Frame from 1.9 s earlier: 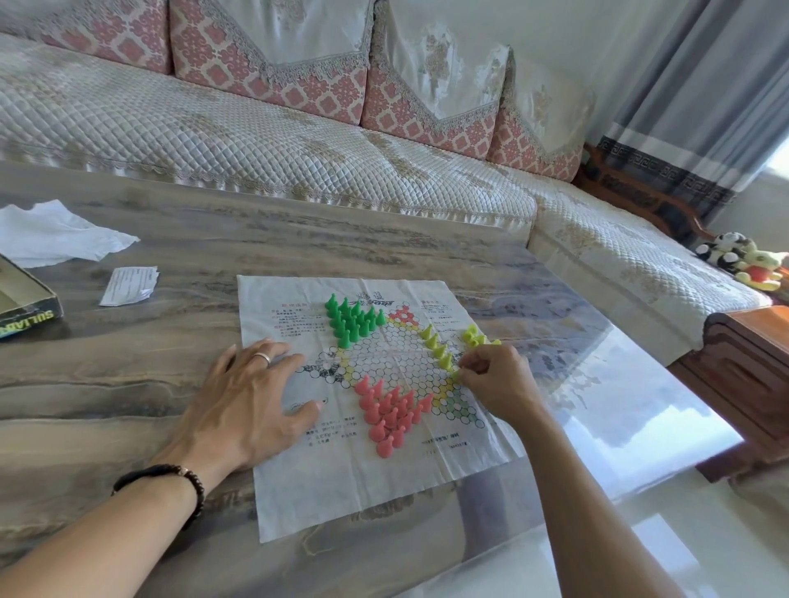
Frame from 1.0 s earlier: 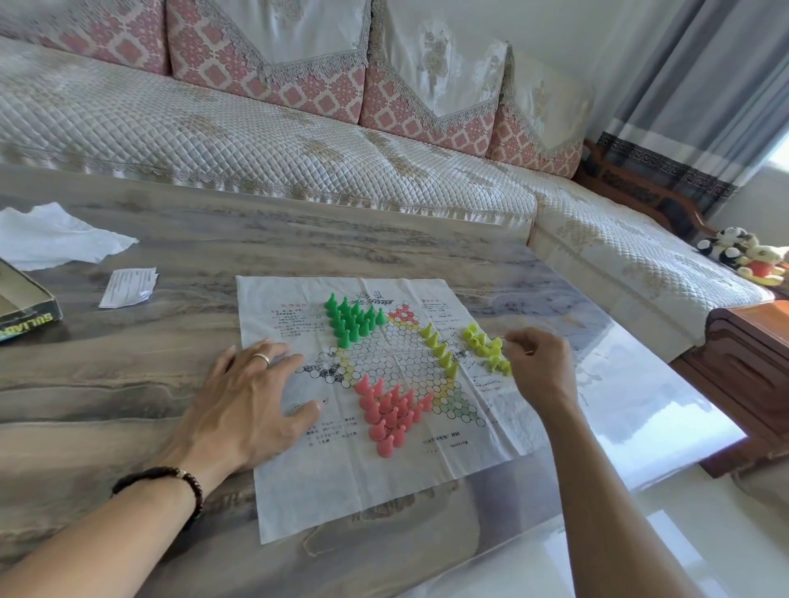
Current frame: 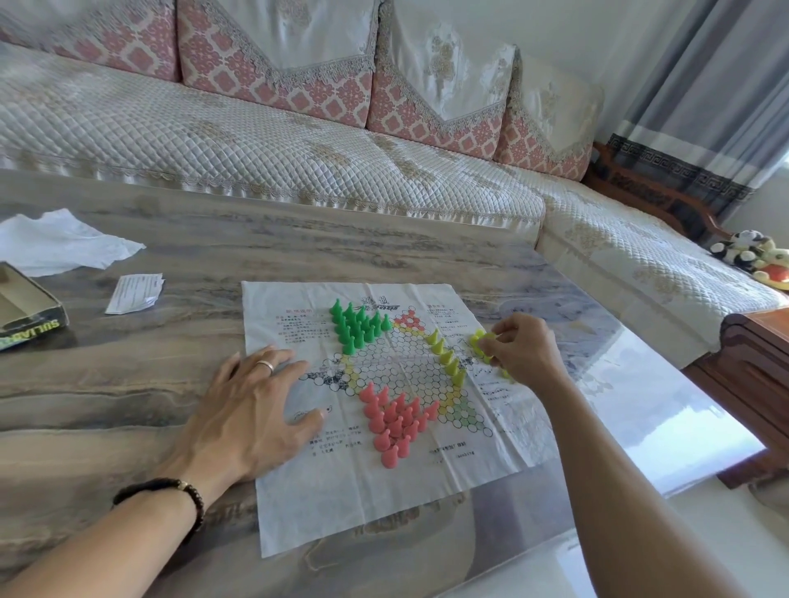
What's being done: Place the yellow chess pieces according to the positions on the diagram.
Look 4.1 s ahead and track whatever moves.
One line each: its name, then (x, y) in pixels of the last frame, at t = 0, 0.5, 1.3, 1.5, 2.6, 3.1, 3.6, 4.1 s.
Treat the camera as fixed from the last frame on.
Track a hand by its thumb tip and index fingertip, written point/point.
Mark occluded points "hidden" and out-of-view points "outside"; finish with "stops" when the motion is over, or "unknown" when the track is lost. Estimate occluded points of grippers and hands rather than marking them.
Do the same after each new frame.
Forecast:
yellow cone game piece: (489, 338) (444, 343) stops
yellow cone game piece: hidden hidden (478, 340) (475, 338) (457, 353) stops
right hand: (479, 341)/(493, 335) (455, 341)/(445, 341) (480, 344)/(483, 347) (465, 344)/(479, 350) (464, 348)/(462, 349) (458, 349)/(455, 349) (486, 352)/(481, 353) (492, 341)/(487, 334)

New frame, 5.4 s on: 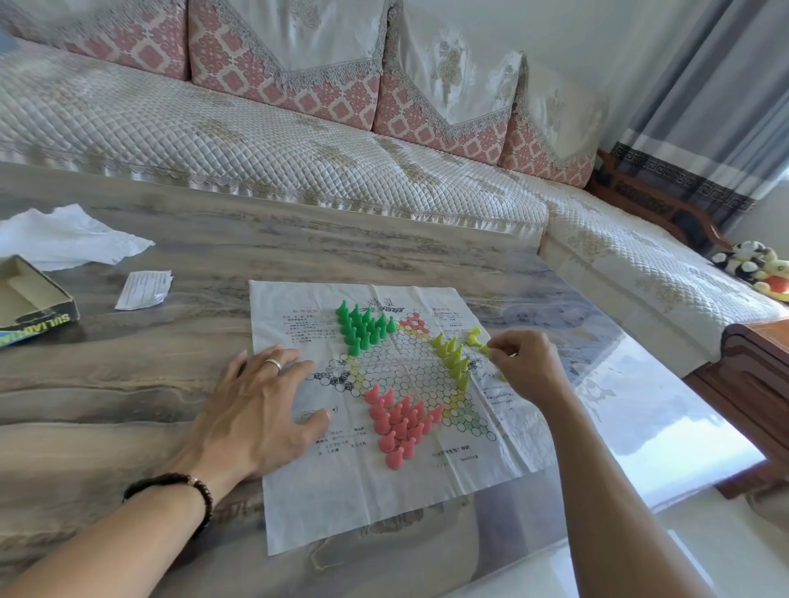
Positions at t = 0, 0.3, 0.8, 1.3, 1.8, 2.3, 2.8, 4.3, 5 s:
yellow cone game piece: hidden (507, 356) (504, 358) (474, 368) (467, 369) stops
yellow cone game piece: hidden (472, 341) (472, 341) (472, 341) (472, 341) (471, 338) (475, 317) (463, 349) (463, 349)
yellow cone game piece: hidden (473, 331) (473, 331) (473, 331) (473, 331) (473, 331) (473, 331) (461, 327) (480, 314)
right hand: (495, 352)/(487, 348) (530, 369)/(520, 373) (510, 368)/(498, 360) (477, 367)/(477, 368) (473, 372)/(469, 367) (481, 341)/(474, 326) (481, 317)/(475, 314) (465, 324)/(463, 319) (481, 315)/(478, 314)

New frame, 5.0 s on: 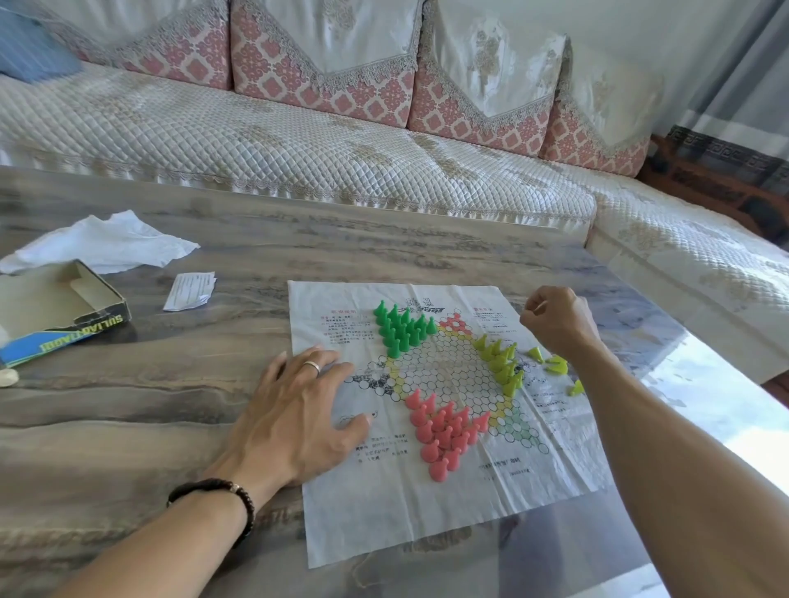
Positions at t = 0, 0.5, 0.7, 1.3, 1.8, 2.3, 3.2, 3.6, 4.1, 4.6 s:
yellow cone game piece: (535, 355) (535, 355) (534, 355) (532, 354) (531, 354) (545, 325) (518, 374) stops
yellow cone game piece: (526, 314) (537, 337) (526, 355) (516, 362) (516, 364) (516, 364) hidden hidden hidden hidden
yellow cone game piece: (576, 388) (576, 388) (576, 388) (576, 388) (576, 388) (576, 388) (576, 388) (576, 388) (578, 384) (578, 369)
right hand: (528, 315)/(525, 315) (542, 340)/(537, 347) (531, 353)/(527, 362) (513, 368)/(520, 365) (536, 347)/(533, 339) (547, 323)/(539, 321) (522, 377)/(522, 377) (580, 366)/(571, 370) (581, 395)/(583, 394) (577, 369)/(573, 367)

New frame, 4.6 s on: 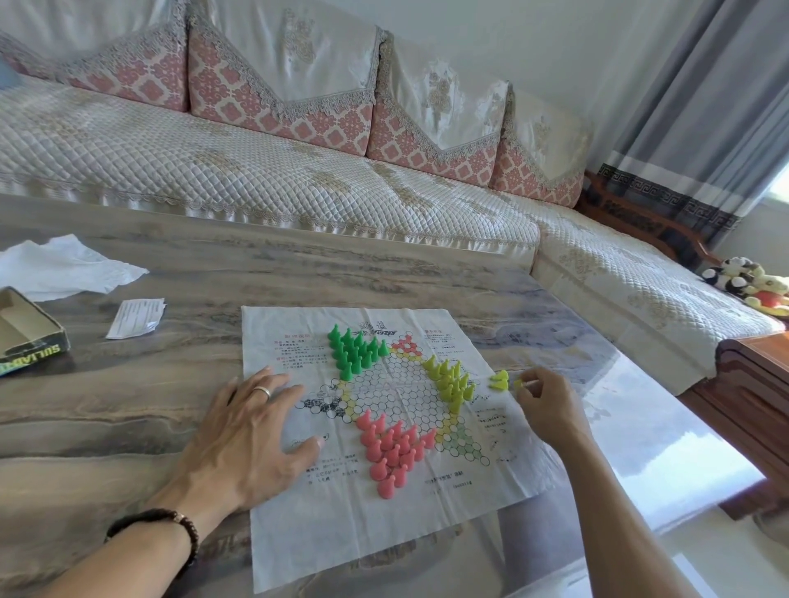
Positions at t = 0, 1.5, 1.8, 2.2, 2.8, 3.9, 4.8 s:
yellow cone game piece: (518, 385) (468, 376) (468, 376) hidden hidden hidden hidden
yellow cone game piece: (498, 385) (498, 385) (501, 387) (506, 384) (478, 387) (470, 392) (470, 392)
yellow cone game piece: (501, 376) (501, 376) (501, 376) (501, 376) hidden (500, 378) (479, 382)
right hand: (518, 385)/(514, 383) (513, 376)/(498, 382) (509, 391)/(502, 392) (516, 391)/(515, 402) (486, 383)/(484, 388) (511, 378)/(492, 373) (482, 380)/(483, 380)

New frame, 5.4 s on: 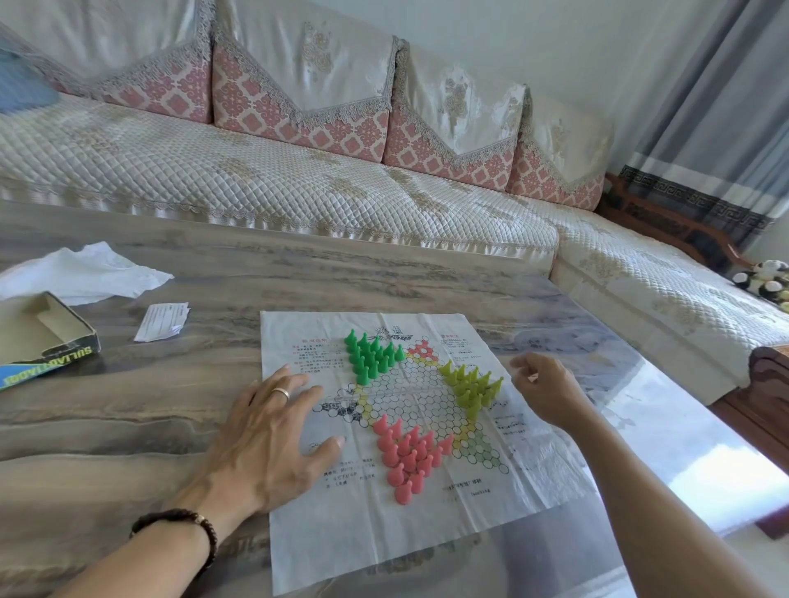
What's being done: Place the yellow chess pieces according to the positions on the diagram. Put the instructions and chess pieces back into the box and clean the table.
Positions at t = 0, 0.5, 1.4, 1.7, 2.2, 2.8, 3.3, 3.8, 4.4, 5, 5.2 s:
folded white instruction slip: (162, 322) (162, 322) (162, 322) (132, 314) outside hidden hidden hidden hidden hidden hidden
yellow printed box lid: (44, 338) (44, 338) (44, 338) (44, 338) (44, 338) (46, 337) (72, 354) outside outside outside outside
left hand: (339, 438)/(326, 378) (252, 436)/(261, 359) (10, 395)/outside outside outside outside outside outside outside outside outside
right hand: (517, 377)/(511, 366) (393, 362)/(409, 316) (135, 322)/(196, 311) (167, 331)/(177, 323) outside/(26, 372) outside (21, 365)/(18, 375) outside outside outside outside

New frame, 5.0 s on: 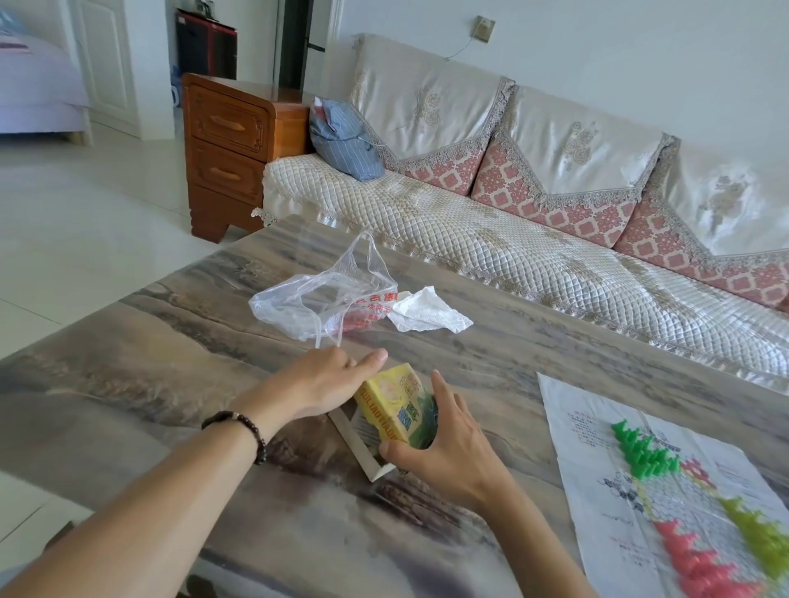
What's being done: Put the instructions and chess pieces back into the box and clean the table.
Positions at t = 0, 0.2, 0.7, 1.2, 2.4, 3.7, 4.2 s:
yellow printed box lid: (399, 407) (383, 424) (381, 432) (379, 435) (191, 321) (180, 320) (180, 320)
plain cardboard box base: (364, 441) (368, 449) (367, 449) (375, 446) (183, 328) stops
crumpled white tissue: (428, 312) (428, 312) (428, 312) (428, 312) (428, 312) (425, 305) (474, 339)
clear plastic bag with red print: (328, 298) (328, 298) (328, 298) (328, 298) (328, 298) (351, 285) (407, 305)
left hand: (391, 350)/(337, 384) (396, 362)/(339, 386) (397, 378)/(370, 396) (383, 395)/(374, 392) (149, 330)/(160, 291) (351, 317)/(347, 316) (388, 294)/(377, 305)
right hand: (380, 441)/(431, 361) (359, 464)/(430, 378) (367, 471)/(408, 375) (383, 474)/(394, 383) (164, 348)/(210, 309) (436, 315)/(434, 310) (500, 350)/(494, 357)

